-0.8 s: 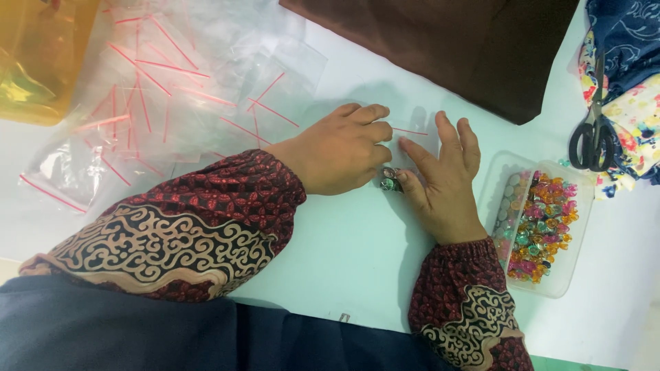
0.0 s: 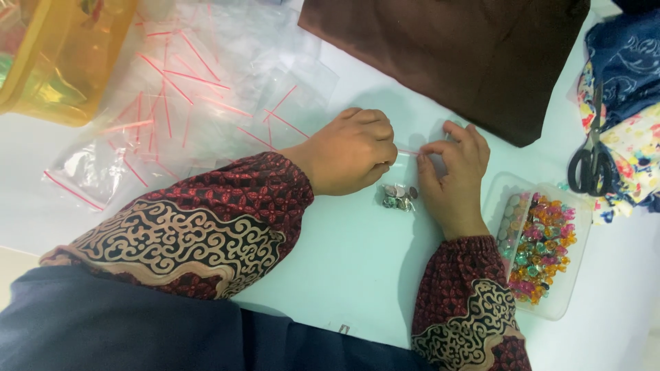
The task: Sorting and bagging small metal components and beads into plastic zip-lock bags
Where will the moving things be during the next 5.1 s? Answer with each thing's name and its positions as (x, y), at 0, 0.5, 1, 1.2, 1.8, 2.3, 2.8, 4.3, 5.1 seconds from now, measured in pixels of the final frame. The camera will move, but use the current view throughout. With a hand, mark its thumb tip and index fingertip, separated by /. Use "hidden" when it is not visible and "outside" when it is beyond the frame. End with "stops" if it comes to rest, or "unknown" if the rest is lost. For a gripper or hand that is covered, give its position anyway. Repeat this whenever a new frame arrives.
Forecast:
small zip-lock bag of green and silver beads: (402, 179) (394, 158) (414, 154) (426, 147) (428, 143) (427, 141) (427, 142) (436, 130) (436, 138)
left hand: (385, 165)/(383, 160) (389, 139)/(390, 141) (401, 133)/(409, 135) (403, 152)/(414, 124) (400, 168)/(414, 133) (399, 167)/(414, 137) (403, 155)/(415, 134) (401, 154)/(417, 134) (401, 157)/(420, 141)
right hand: (422, 154)/(426, 151) (427, 150)/(431, 151) (416, 163)/(417, 160) (425, 163)/(426, 162) (404, 173)/(430, 144) (408, 175)/(430, 148) (424, 161)/(440, 142) (438, 161)/(454, 140) (428, 165)/(457, 139)

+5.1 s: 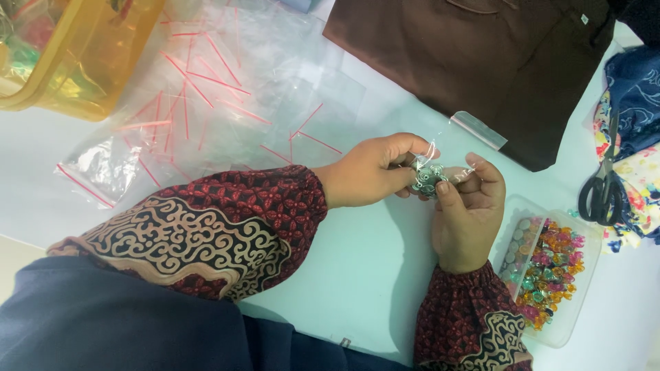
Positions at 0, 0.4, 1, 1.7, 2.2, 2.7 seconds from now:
small zip-lock bag of green and silver beads: (451, 157) (441, 178) (428, 178) (422, 179) (414, 193) (433, 186)
left hand: (413, 173)/(434, 159) (422, 167)/(429, 168) (413, 160)/(424, 157) (416, 159)/(426, 159) (411, 178)/(394, 187) (423, 175)/(430, 176)
right hand: (440, 183)/(471, 160) (439, 184)/(448, 181) (448, 181)/(454, 183) (458, 182)/(461, 178) (459, 192)/(457, 190) (472, 189)/(459, 193)

